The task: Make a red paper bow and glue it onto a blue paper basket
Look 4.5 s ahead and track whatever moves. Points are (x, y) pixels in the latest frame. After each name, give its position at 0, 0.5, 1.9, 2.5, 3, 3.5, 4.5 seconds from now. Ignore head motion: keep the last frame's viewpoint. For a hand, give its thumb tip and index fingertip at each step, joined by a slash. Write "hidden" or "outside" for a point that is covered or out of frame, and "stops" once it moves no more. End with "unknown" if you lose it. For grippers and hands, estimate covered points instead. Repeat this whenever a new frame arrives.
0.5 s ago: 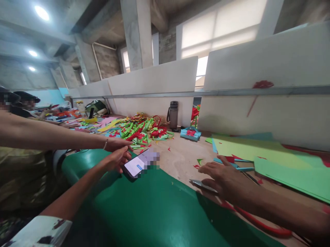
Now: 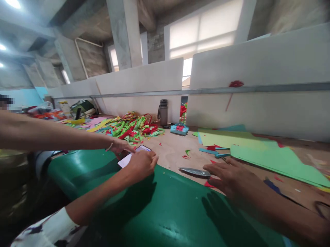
left hand: (158, 160)/(153, 167) (200, 161)/(197, 157) (217, 147)/(217, 145) (211, 140)/(210, 138) (204, 144)/(203, 141) (202, 143)/(202, 141) (202, 141)/(202, 139)
right hand: (208, 178)/(202, 175) (261, 191)/(245, 178) (256, 176)/(261, 176) (253, 172)/(258, 171) (218, 146)/(218, 142) (211, 148)/(209, 145) (208, 146)/(207, 143)

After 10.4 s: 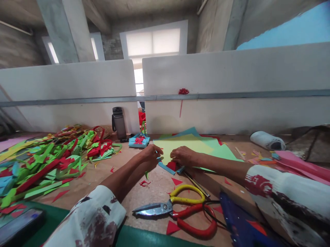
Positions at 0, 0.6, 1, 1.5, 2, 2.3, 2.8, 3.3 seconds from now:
yellow paper sheet: (188, 145) (188, 145) (188, 145) (188, 146) (188, 145) (188, 145) (187, 145) (175, 131)
left hand: (163, 156)/(163, 153) (164, 157)/(164, 155) (164, 158)/(164, 155) (164, 158)/(164, 156) (165, 158)/(166, 156) (165, 158)/(166, 156) (166, 153)/(166, 151) (165, 143)/(163, 140)
right hand: (172, 163)/(171, 159) (171, 162)/(170, 158) (172, 164)/(171, 160) (168, 166)/(167, 162) (168, 162)/(167, 158) (168, 162)/(166, 158) (168, 157)/(167, 154) (179, 129)/(181, 126)

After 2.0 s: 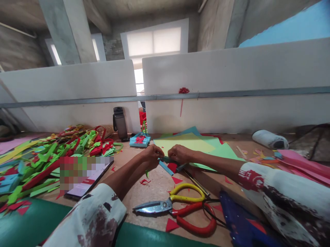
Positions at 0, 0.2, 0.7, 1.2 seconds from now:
yellow paper sheet: (188, 144) (188, 144) (188, 144) (175, 131)
left hand: (165, 157)/(166, 155) (166, 157)/(166, 155) (166, 152)/(167, 150) (166, 142)/(163, 139)
right hand: (168, 161)/(167, 157) (168, 160)/(167, 157) (168, 156)/(168, 153) (179, 128)/(181, 125)

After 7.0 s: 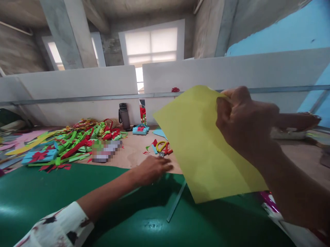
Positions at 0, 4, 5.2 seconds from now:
yellow paper sheet: (209, 144) (161, 142) (160, 163)
left hand: (168, 167)/(177, 164) (127, 144)/(135, 142) (137, 170)/(139, 169)

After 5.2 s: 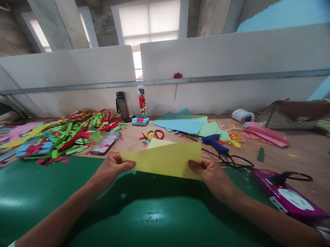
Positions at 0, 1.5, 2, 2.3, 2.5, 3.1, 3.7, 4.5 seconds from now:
yellow paper sheet: (162, 158) hidden (205, 141) (195, 146) (190, 145) (178, 145) (179, 145) (163, 190)
left hand: (137, 165)/(139, 163) (137, 155)/(141, 154) (150, 170)/(149, 171) (126, 146)/(137, 140) (148, 172)/(151, 156) outside/(218, 213) (213, 211)/(214, 189) (148, 210)/(154, 206)

